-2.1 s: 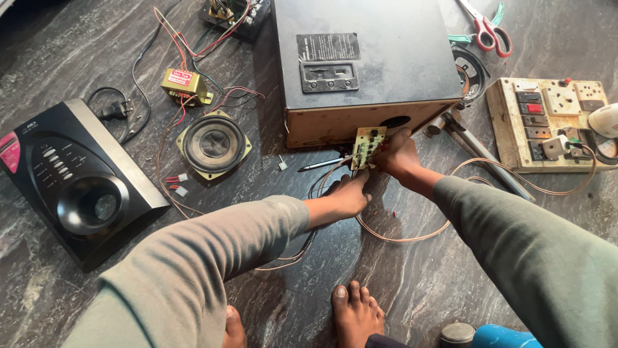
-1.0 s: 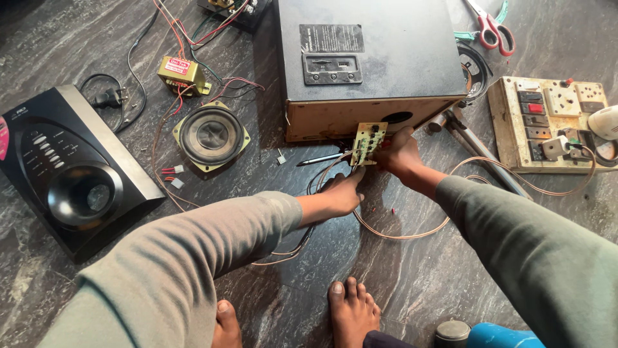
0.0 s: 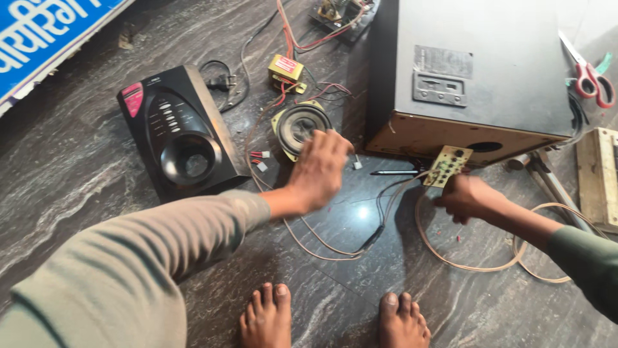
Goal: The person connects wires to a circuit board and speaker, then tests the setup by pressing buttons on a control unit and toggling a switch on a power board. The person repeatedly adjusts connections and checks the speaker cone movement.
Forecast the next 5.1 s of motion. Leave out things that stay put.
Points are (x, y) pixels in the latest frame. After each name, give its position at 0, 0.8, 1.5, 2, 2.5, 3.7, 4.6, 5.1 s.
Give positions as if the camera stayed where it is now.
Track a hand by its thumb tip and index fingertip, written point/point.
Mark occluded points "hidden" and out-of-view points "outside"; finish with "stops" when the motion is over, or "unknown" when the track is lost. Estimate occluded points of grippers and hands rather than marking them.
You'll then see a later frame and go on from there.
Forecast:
copper-coloured test lead wire: (488, 270) (464, 264) (470, 265) (461, 264) (495, 266) (477, 269) (478, 270) (482, 271)
left hand: (342, 162)/(346, 154) (317, 163)/(318, 129) (295, 164)/(311, 131) (308, 159)/(311, 137) (314, 163)/(311, 131) (306, 161)/(306, 131) stops
right hand: (434, 205)/(447, 208) (349, 154)/(324, 134) (346, 164)/(318, 130) (340, 173)/(321, 138) (481, 190)/(502, 174) (440, 177)/(455, 168) (442, 176)/(458, 167) (442, 177)/(445, 183)

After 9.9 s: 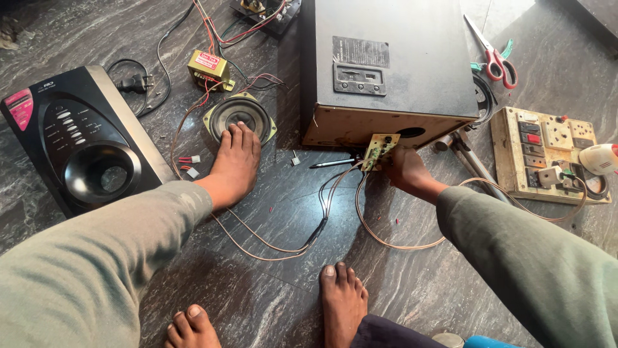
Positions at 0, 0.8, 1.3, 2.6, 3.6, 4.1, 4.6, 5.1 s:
copper-coloured test lead wire: (424, 247) (426, 247) (426, 247) (439, 240) (409, 246) (409, 244) (417, 242) (416, 241)
left hand: (250, 160)/(250, 130) (250, 161)/(250, 131) (250, 160)/(250, 130) (252, 166)/(252, 127) (241, 158)/(257, 134) (238, 159)/(256, 134) stops
right hand: (377, 170)/(387, 163) (380, 167)/(391, 165) (382, 169)/(389, 167) (394, 174)/(397, 174) (274, 155)/(256, 123) (268, 151)/(248, 128) (283, 140)/(256, 125) (290, 133)/(257, 121)

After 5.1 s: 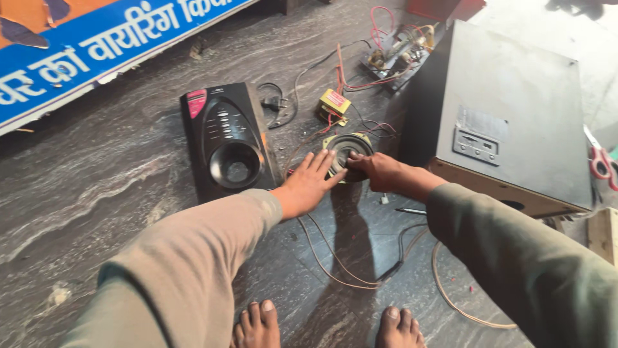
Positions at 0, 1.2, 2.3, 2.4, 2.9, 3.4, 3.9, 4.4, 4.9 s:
copper-coloured test lead wire: (483, 323) (490, 325) (488, 324) (486, 324) (488, 325) (486, 324) (500, 331) stops
small yellow circuit board: (479, 212) (479, 212) (479, 212) (479, 212) (479, 212) (479, 212) (479, 212) (472, 221) (469, 221)
left hand: (320, 189)/(344, 169) (324, 195)/(342, 172) (323, 190)/(344, 168) (319, 191)/(342, 167) (326, 188)/(343, 166) (328, 190)/(343, 165) (417, 234)/(436, 227) (440, 259)/(438, 243) (440, 256)/(435, 247)
right hand: (373, 177)/(346, 158) (381, 210)/(349, 163) (378, 199)/(343, 159) (379, 199)/(344, 159) (375, 194)/(348, 164) (375, 177)/(350, 165) (428, 277)/(428, 271) (492, 248)/(488, 247) (486, 224)/(482, 226)

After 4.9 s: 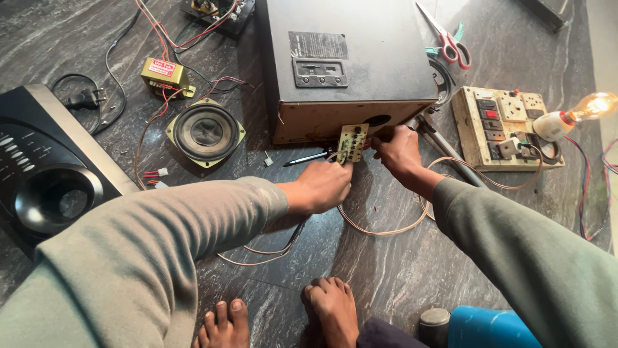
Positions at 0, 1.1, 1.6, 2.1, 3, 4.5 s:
left hand: (344, 184)/(338, 178) (342, 196)/(332, 200) (346, 196)/(338, 198) (345, 200)/(353, 185) (342, 196)/(340, 183) (339, 196)/(330, 198)
right hand: (372, 138)/(371, 141) (356, 134)/(364, 131) (357, 135)/(364, 132) (357, 136)/(364, 139) (356, 136)/(364, 136) (361, 140)/(368, 144)

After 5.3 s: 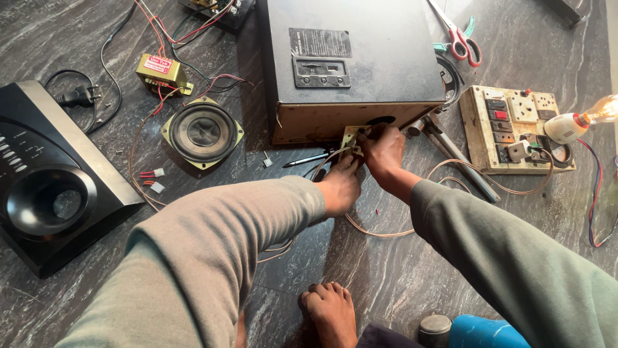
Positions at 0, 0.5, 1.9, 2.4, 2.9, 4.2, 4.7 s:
copper-coloured test lead wire: (401, 234) (404, 233) (403, 234) (405, 233) (408, 232) (411, 229) (413, 228)
left hand: (346, 198)/(347, 192) (346, 199)/(345, 195) (342, 200)/(341, 195) (341, 200)/(342, 194) (340, 199)/(338, 192) (331, 198)/(336, 188) (334, 208)/(342, 203)

